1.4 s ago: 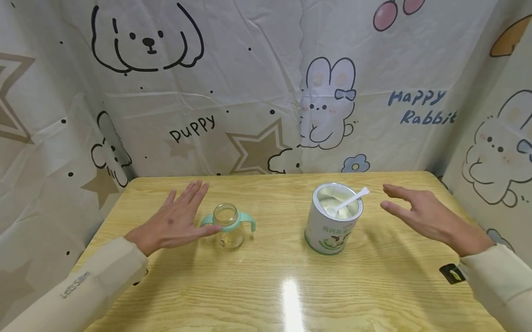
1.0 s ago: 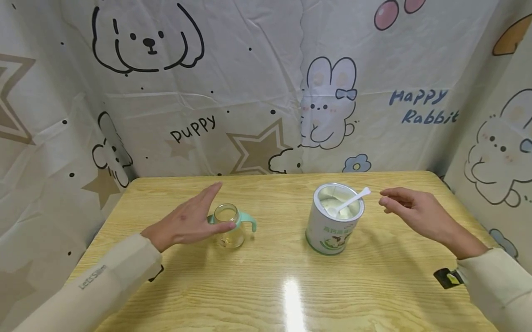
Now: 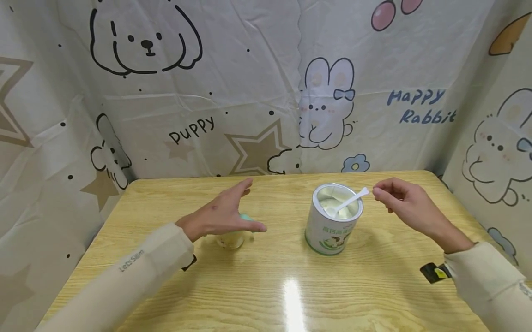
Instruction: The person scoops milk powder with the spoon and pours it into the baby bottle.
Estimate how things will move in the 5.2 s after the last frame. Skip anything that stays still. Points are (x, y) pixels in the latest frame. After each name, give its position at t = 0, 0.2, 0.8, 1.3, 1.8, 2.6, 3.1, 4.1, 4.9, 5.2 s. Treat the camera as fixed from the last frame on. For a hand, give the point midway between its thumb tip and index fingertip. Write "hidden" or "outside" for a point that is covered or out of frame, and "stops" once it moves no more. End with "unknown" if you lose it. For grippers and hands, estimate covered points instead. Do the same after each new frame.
white plastic measuring spoon: (347, 202) (347, 202) (347, 202) (347, 202) (347, 202) (347, 201) (347, 198) (339, 209) (348, 195) (348, 196)
left hand: (260, 200) (266, 201) (287, 205) (300, 207) (310, 207) (325, 206) (330, 208) stops
right hand: (370, 191) (370, 191) (364, 191) (361, 192) (358, 192) (356, 191) (356, 196) (339, 209) (365, 186) (365, 186)

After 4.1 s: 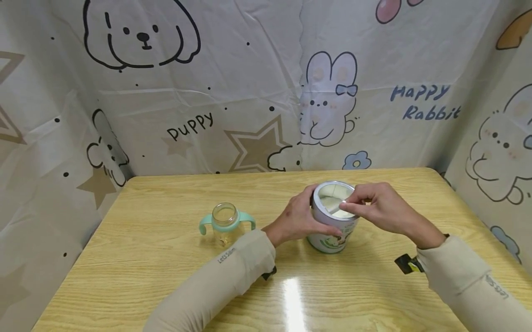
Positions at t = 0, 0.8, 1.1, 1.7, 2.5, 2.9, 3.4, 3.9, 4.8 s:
white plastic measuring spoon: (341, 207) (349, 193) (349, 194) (351, 188) (349, 180) (344, 176) (331, 174) (316, 172) (290, 173)
left hand: (332, 206) (331, 207) (332, 207) (321, 204) (302, 200) (287, 196) (274, 190) (260, 192) (239, 206)
right hand: (341, 208) (367, 185) (367, 184) (369, 179) (368, 170) (364, 166) (351, 164) (335, 162) (309, 162)

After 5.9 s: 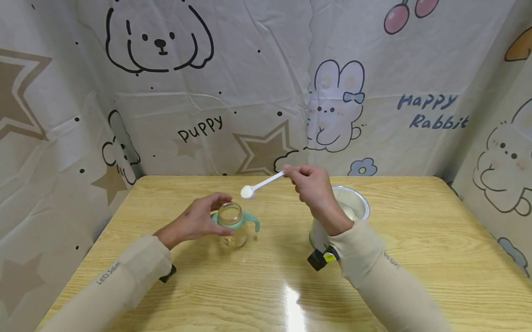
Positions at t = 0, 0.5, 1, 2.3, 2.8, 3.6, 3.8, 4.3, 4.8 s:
white plastic measuring spoon: (263, 184) (250, 189) (242, 197) (247, 204) (247, 199) (262, 190) (268, 187) (284, 183) (299, 182)
left hand: (234, 215) (232, 214) (232, 214) (232, 214) (233, 213) (240, 206) (243, 205) (253, 201) (264, 200)
right hand: (283, 172) (268, 178) (259, 185) (262, 198) (265, 194) (282, 183) (289, 180) (304, 178) (321, 176)

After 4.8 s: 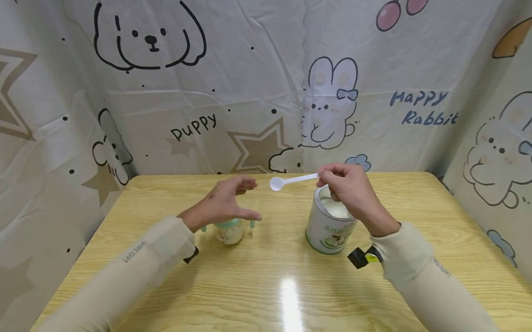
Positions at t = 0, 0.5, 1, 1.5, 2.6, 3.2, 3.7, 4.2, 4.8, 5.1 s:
white plastic measuring spoon: (294, 180) (309, 181) (326, 183) (342, 183) (348, 195) (349, 197) (352, 206) (350, 209) (350, 200) (350, 200)
left hand: (260, 198) (273, 198) (283, 198) (296, 201) (325, 204) stops
right hand: (316, 174) (330, 175) (346, 176) (362, 178) (367, 186) (361, 191) (357, 203) (350, 205) (364, 192) (367, 191)

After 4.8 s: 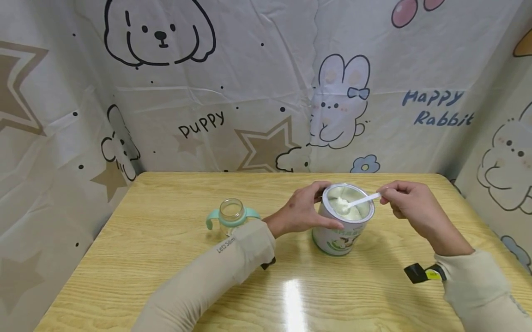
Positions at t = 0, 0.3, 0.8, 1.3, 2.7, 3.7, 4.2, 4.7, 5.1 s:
white plastic measuring spoon: (360, 201) (360, 201) (362, 198) (363, 192) (340, 185) (313, 182) (299, 182) (286, 182) (275, 184)
left hand: (336, 203) (336, 204) (333, 203) (320, 198) (289, 194) (261, 194) (248, 196) (241, 201) (238, 206)
right hand: (375, 194) (378, 193) (379, 190) (382, 184) (359, 177) (332, 174) (319, 173) (306, 174) (296, 174)

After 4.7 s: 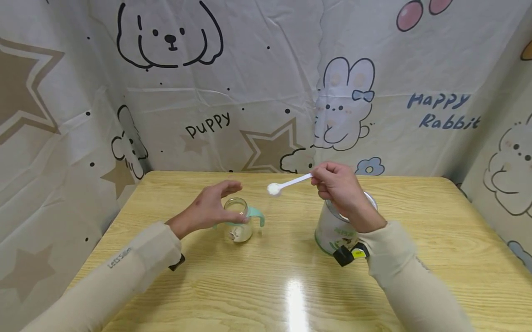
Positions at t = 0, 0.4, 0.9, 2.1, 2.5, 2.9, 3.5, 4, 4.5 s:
white plastic measuring spoon: (290, 183) (279, 183) (266, 185) (252, 201) (252, 200) (253, 200) (267, 188) (289, 185) (306, 184)
left hand: (246, 201) (242, 206) (241, 208) (240, 209) (240, 209) (240, 209) (251, 200) (266, 196) (279, 198)
right hand: (310, 175) (299, 175) (286, 178) (266, 195) (266, 196) (268, 194) (284, 179) (308, 176) (325, 175)

